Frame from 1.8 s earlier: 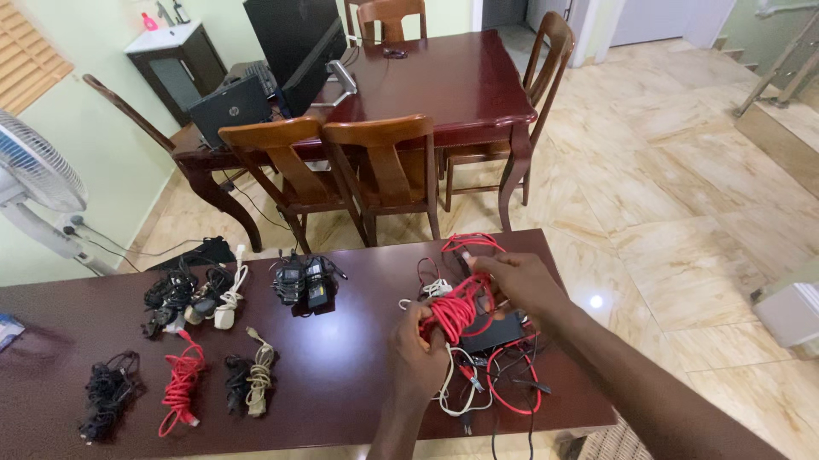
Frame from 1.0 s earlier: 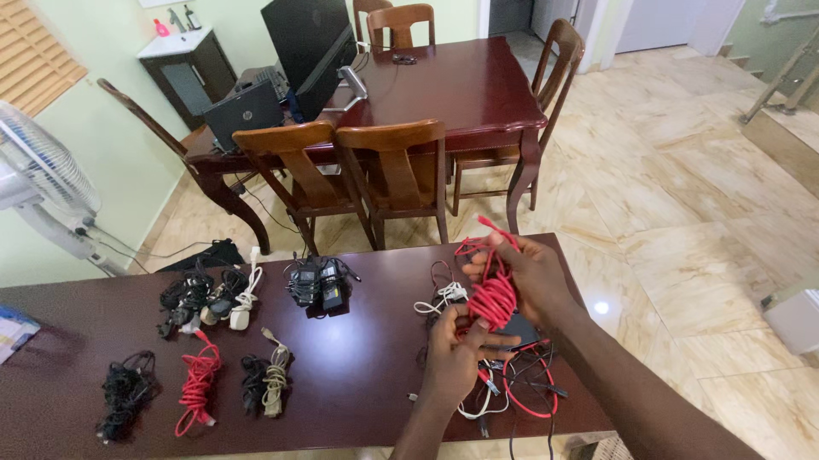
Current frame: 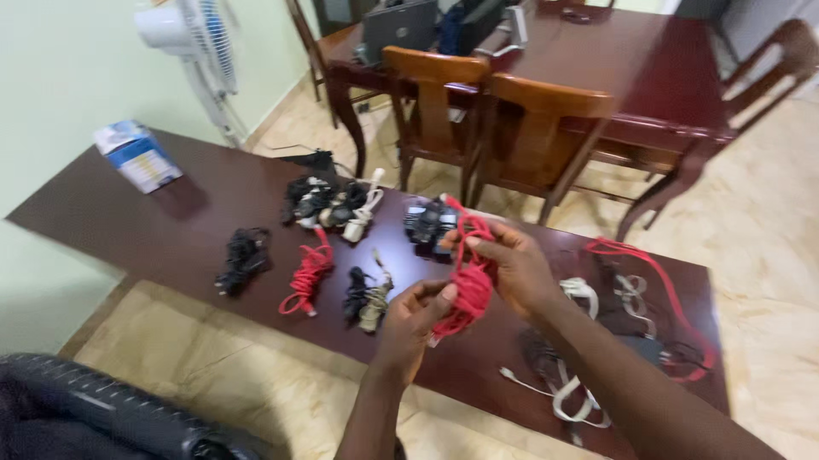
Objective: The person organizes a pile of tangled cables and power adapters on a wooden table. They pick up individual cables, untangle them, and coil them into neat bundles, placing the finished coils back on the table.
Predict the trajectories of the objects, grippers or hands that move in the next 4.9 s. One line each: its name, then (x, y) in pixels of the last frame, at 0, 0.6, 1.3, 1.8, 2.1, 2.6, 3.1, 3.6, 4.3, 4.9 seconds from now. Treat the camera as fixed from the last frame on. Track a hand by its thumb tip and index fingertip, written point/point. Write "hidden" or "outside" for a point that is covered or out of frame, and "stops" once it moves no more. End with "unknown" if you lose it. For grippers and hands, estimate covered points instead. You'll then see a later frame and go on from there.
red network cable: (468, 289) (323, 263) (319, 286) stops
red network cable: (668, 294) (668, 294) (668, 294) (668, 294) (668, 294) (668, 294) (668, 294) (596, 261) (680, 234) (800, 288)
small black cable bundle: (356, 294) (354, 284) (351, 275) (373, 297) (387, 305) (378, 309) stops
beige cable bundle: (375, 303) (375, 303) (362, 274) (393, 297) (404, 308) stops
left hand: (451, 292)/(455, 283) (329, 279)/(314, 270) (347, 285)/(346, 275) (379, 306)/(367, 283) (389, 316)/(380, 291) (482, 323)/(479, 306) (612, 346)/(609, 334) (628, 308)/(620, 302) (657, 293)/(634, 282) (773, 365)/(752, 369)
right hand: (474, 241)/(460, 224) (342, 268)/(347, 267) (364, 281)/(369, 275) (391, 308)/(398, 309) (401, 317)/(408, 314) (501, 335)/(510, 328) (669, 314)/(679, 311) (620, 283)/(625, 258) (718, 216)/(717, 239) outside

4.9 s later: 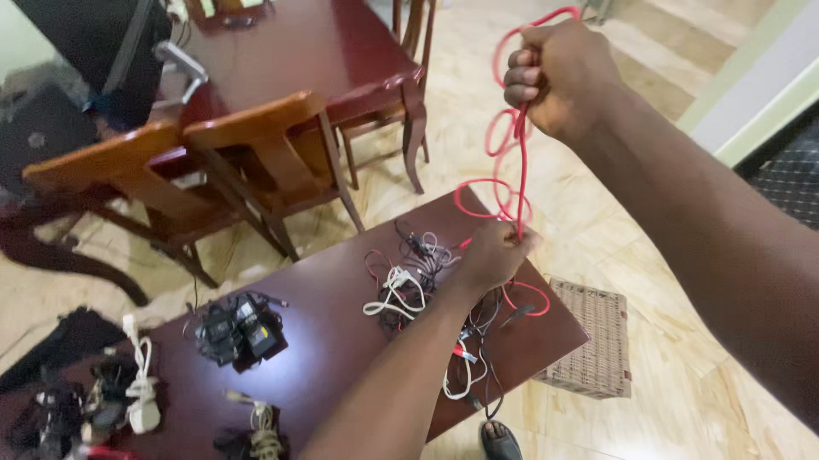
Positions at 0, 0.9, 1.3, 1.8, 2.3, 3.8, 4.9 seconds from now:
red network cable: (514, 166) (528, 191) (546, 81) (520, 163) (460, 201) (485, 289) (404, 278)
left hand: (537, 237)/(532, 245) (480, 93)/(471, 70) (507, 218)/(494, 222) (430, 223)/(431, 232) (394, 240)/(392, 249) (371, 116)/(386, 154) (350, 179)/(364, 172)
right hand: (523, 28)/(534, 45) (501, 154)/(481, 143) outside (516, 35)/(493, 66) (493, 113)/(431, 131) (442, 240)/(435, 249) (447, 319)/(446, 321)

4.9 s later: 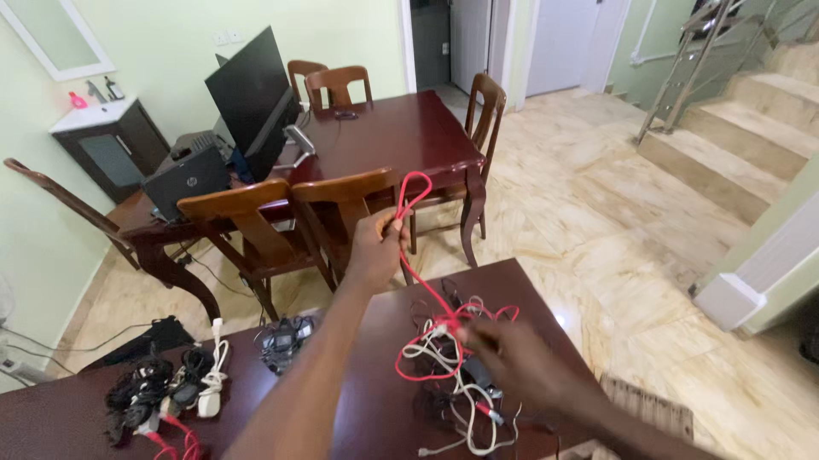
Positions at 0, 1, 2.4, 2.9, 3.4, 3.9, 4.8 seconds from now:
red network cable: (429, 291) (472, 267) (461, 248) (415, 240) (453, 261) (459, 241) (464, 281)
left hand: (402, 220)/(414, 217) (450, 252)/(440, 236) (462, 258)/(457, 217) (404, 257)/(404, 228) (418, 275)/(442, 263) (451, 255)/(451, 214) (456, 300)/(457, 280)
right hand: (460, 337)/(461, 343) (481, 278)/(475, 297) (460, 288)/(468, 308) (488, 336)/(489, 341) (486, 223)/(463, 205) (451, 256)/(444, 270) (502, 274)/(495, 269)

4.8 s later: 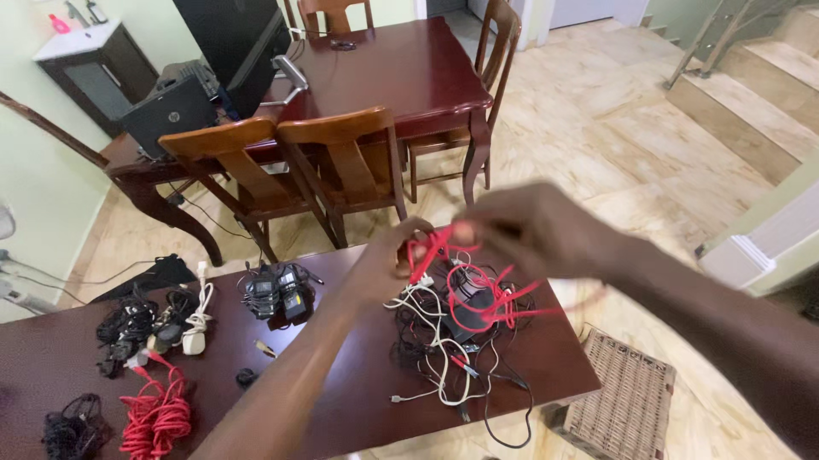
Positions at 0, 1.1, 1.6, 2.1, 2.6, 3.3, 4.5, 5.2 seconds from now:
red network cable: (435, 245) (441, 249) (403, 231) (392, 219) (423, 252) (420, 213) (380, 214) (389, 218)
left hand: (430, 264)/(432, 243) (435, 260)/(434, 234) (396, 240)/(388, 222) (390, 228)/(384, 213) (419, 262)/(421, 237) (418, 227)/(428, 198) (373, 230)/(376, 209) (393, 230)/(398, 210)
right hand: (468, 242)/(463, 236) (455, 294)/(479, 320) (435, 324)/(438, 339) (451, 318)/(441, 331) (465, 258)/(461, 244) (444, 230)/(452, 252) (463, 277)/(469, 267) (428, 256)/(441, 284)

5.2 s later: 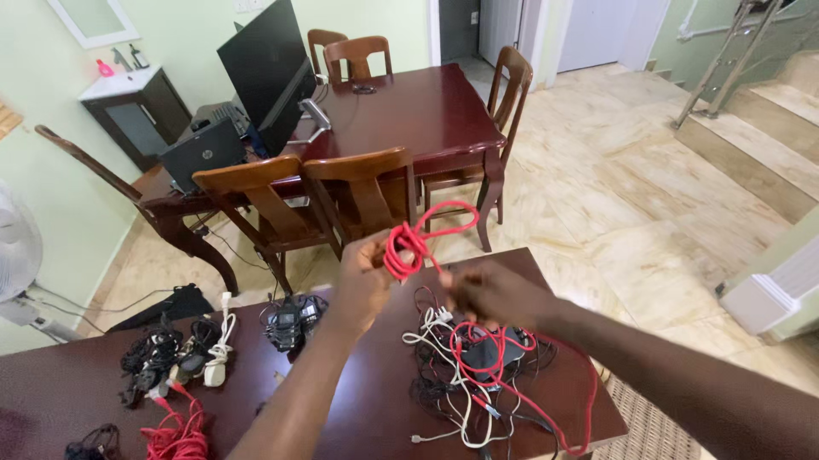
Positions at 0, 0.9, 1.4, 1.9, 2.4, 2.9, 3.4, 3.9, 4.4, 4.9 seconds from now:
red network cable: (409, 245) (417, 276) (412, 226) (430, 241) (460, 272) (408, 227) (411, 221) (427, 240) (466, 245) (426, 234)
left hand: (414, 256)/(418, 238) (418, 285)/(430, 270) (411, 234)/(415, 212) (411, 254)/(427, 225) (452, 280)/(444, 230) (410, 237)/(404, 219) (409, 237)/(396, 217) (420, 245)/(424, 224) (459, 264)/(452, 204) (426, 243)/(423, 226)
right hand: (447, 282)/(459, 311) (457, 195)/(449, 194) (431, 284)/(448, 298) (480, 301)/(449, 278) (452, 218)/(475, 226) (459, 285)/(471, 310) (462, 306)/(477, 317) (477, 281)/(478, 275) (458, 233)/(476, 251) (459, 328)/(478, 333)

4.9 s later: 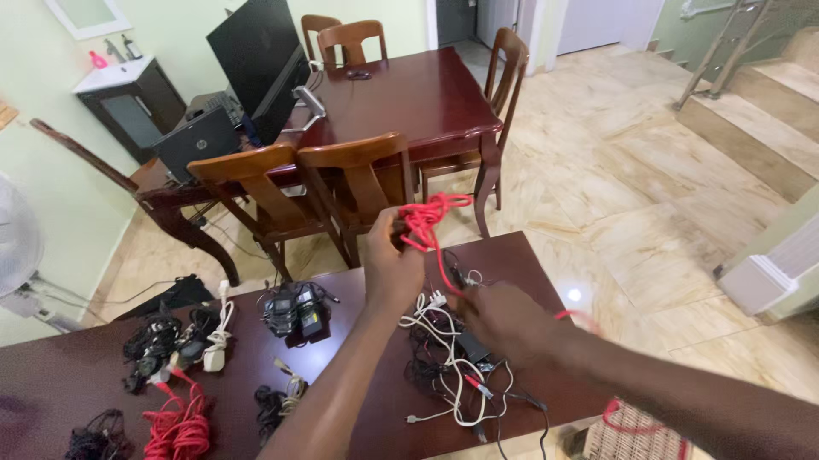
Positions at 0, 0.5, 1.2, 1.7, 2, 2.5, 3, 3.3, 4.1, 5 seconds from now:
red network cable: (424, 220) (454, 275) (428, 227) (406, 229) (392, 223) (459, 258) (469, 253) (467, 256) (409, 217) (360, 194)
left hand: (423, 229)/(420, 213) (447, 282)/(432, 215) (430, 245)/(420, 217) (401, 256)/(389, 218) (381, 241)/(370, 207) (446, 266)/(452, 229) (453, 271)/(458, 207) (461, 272)/(469, 228) (399, 234)/(389, 204) (349, 211)/(333, 186)
right hand: (456, 313)/(475, 318) (463, 253)/(468, 238) (452, 273)/(469, 297) (469, 312)/(474, 329) (478, 329)/(492, 341) (453, 209)/(463, 216) (463, 233)/(457, 244) (464, 241)/(466, 259) (477, 313)/(471, 309) (523, 264)/(517, 260)

